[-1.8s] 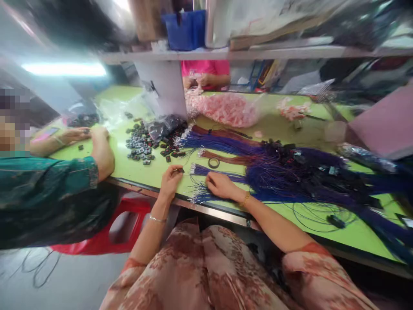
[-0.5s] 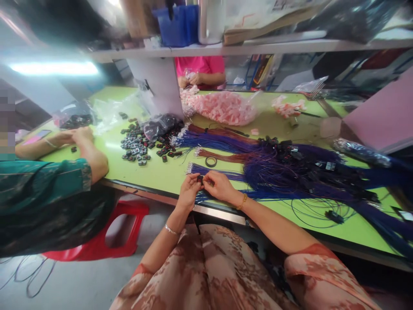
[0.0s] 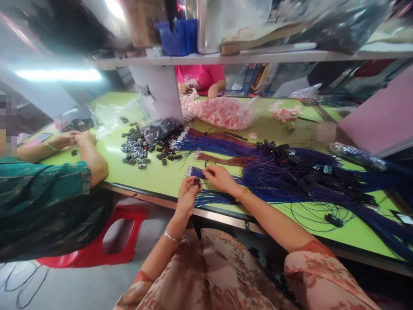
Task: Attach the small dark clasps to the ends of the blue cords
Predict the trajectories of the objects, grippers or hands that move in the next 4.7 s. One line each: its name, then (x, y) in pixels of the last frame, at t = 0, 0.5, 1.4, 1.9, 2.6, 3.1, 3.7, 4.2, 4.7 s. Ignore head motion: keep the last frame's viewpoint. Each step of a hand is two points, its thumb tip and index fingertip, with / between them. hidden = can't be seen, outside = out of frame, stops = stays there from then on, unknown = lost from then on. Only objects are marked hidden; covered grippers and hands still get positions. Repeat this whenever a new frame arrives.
thin brown cord: hidden hidden hidden hidden hidden hidden (217, 154) (206, 157) (210, 174)
right hand: (204, 173)/(204, 177) (201, 173)/(203, 173) (200, 174)/(201, 177) (204, 179)/(206, 183) (202, 180)/(202, 183) (206, 167)/(206, 172) (218, 157)/(219, 156) (203, 161)/(203, 163) (208, 177)/(208, 178)

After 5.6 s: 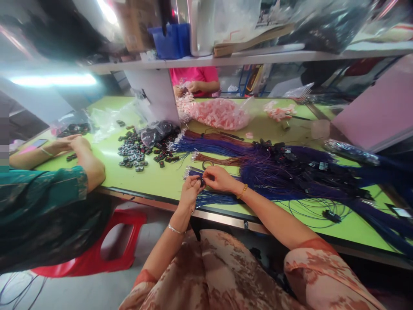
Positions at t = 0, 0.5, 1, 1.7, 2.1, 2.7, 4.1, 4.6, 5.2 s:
small dark clasp: (201, 182) (201, 179) (271, 148) hidden hidden hidden hidden hidden hidden
small dark clasp: hidden hidden hidden (161, 164) (161, 166) (182, 178) (196, 190) (195, 188) (198, 187)
thin blue cord: (218, 195) (214, 190) (267, 158) hidden hidden hidden hidden hidden hidden
thin blue cord: hidden hidden hidden hidden hidden (209, 181) (204, 192) (214, 194) (214, 196)
left hand: (203, 180)/(198, 178) (203, 180)/(198, 179) (205, 183)/(201, 178) (163, 167)/(159, 161) (164, 170)/(165, 167) (185, 181)/(183, 173) (198, 189)/(195, 184) stops
right hand: (206, 179)/(205, 181) (205, 181)/(205, 181) (265, 150)/(272, 145) (213, 191)/(214, 193) (215, 188)/(217, 191) (210, 184)/(211, 186) (200, 192)/(202, 195) (212, 169)/(212, 171) (203, 184)/(204, 186)

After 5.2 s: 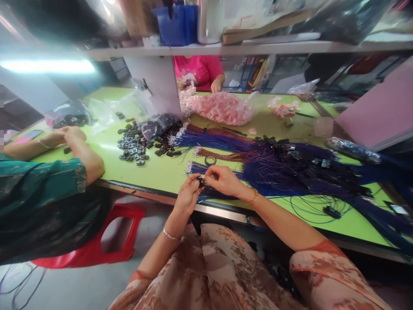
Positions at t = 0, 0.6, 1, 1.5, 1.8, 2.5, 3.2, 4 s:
small dark clasp: (201, 182) (201, 182) (202, 181) (204, 179) (203, 179) (202, 181) (206, 177) (208, 177)
thin brown cord: hidden hidden hidden hidden hidden (217, 151) (214, 171) (214, 175)
left hand: (201, 181)/(199, 176) (201, 181)/(198, 177) (205, 183)/(200, 178) (205, 180)/(201, 175) (205, 179)/(201, 176) (204, 179)/(201, 176) (206, 175)/(203, 172) (209, 176)/(206, 173)
right hand: (207, 179)/(208, 181) (209, 182)/(211, 187) (208, 182)/(210, 186) (210, 172)/(209, 176) (217, 154)/(216, 156) (218, 151)/(217, 152) (214, 173)/(214, 174) (212, 177)/(212, 178)

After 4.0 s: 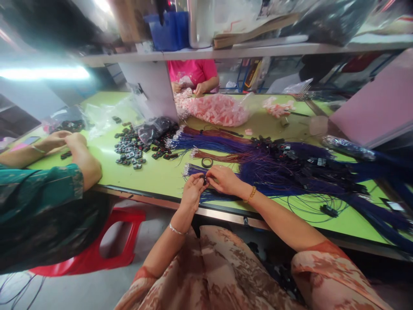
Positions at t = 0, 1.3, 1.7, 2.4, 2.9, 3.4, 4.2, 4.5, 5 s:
small dark clasp: hidden hidden (150, 174) (182, 180) (190, 186) (193, 187) stops
thin blue cord: hidden hidden hidden (197, 182) (198, 188) (200, 190) (211, 193) stops
left hand: (206, 179)/(202, 176) (147, 171)/(148, 171) (155, 176)/(155, 167) (182, 181)/(181, 175) (191, 185)/(192, 179) (194, 187)/(193, 183) stops
right hand: (208, 179)/(209, 180) (237, 162)/(236, 161) (210, 186)/(211, 189) (198, 184)/(198, 185) (199, 189)/(199, 190) (196, 190)/(197, 192) (204, 170)/(206, 173) (210, 168)/(211, 169) (194, 177)/(194, 179)

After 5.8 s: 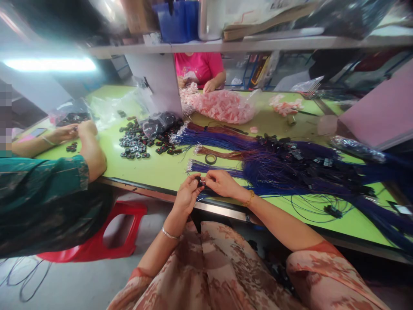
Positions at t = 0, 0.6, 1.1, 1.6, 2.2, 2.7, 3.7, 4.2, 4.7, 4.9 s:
small dark clasp: (200, 182) (200, 181) (202, 178) (202, 179) (203, 179) (206, 177) (209, 177) (281, 143) hidden hidden
thin blue cord: (216, 189) (215, 189) (219, 187) (218, 187) (219, 187) (222, 189) (221, 186) (275, 155) hidden hidden
thin brown cord: hidden hidden hidden (220, 152) (208, 158) (215, 172) (214, 175) hidden hidden hidden
left hand: (199, 180)/(198, 176) (201, 179)/(198, 177) (203, 175)/(200, 174) (204, 177)/(201, 175) (202, 177)/(201, 175) (205, 175)/(204, 172) (211, 175)/(207, 174) (202, 177)/(199, 171) (149, 163)/(152, 154) (150, 164)/(154, 160)
right hand: (205, 180)/(212, 185) (204, 181)/(205, 184) (216, 154)/(216, 156) (221, 152)/(221, 151) (208, 161)/(209, 164) (212, 173)/(216, 176) (213, 176)/(214, 179) (274, 144)/(279, 139) (238, 157)/(236, 156) (212, 179)/(212, 180)

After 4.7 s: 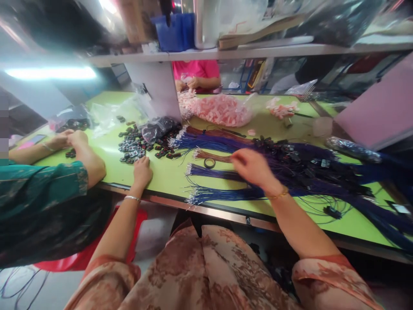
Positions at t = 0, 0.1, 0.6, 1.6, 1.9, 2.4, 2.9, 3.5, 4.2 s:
small dark clasp: hidden hidden (157, 174) (195, 185) (196, 185) (195, 187) (194, 186) (198, 186) (201, 184)
thin blue cord: hidden hidden (207, 180) (202, 187) (203, 188) (203, 190) (213, 192) (215, 194) (216, 194)
left hand: (149, 167)/(152, 159) (150, 169)/(154, 164) (168, 174)/(166, 169) (194, 185)/(194, 180) (197, 185)/(194, 182) (199, 185)/(193, 183) (197, 185)/(194, 182) (201, 185)/(197, 182) (200, 182)/(198, 180)
right hand: (237, 161)/(235, 159) (212, 183)/(212, 184) (207, 183)/(207, 185) (204, 190)/(204, 190) (202, 189)/(203, 191) (201, 188)/(201, 190) (208, 170)/(208, 170) (197, 169)/(198, 171) (207, 183)/(208, 184)

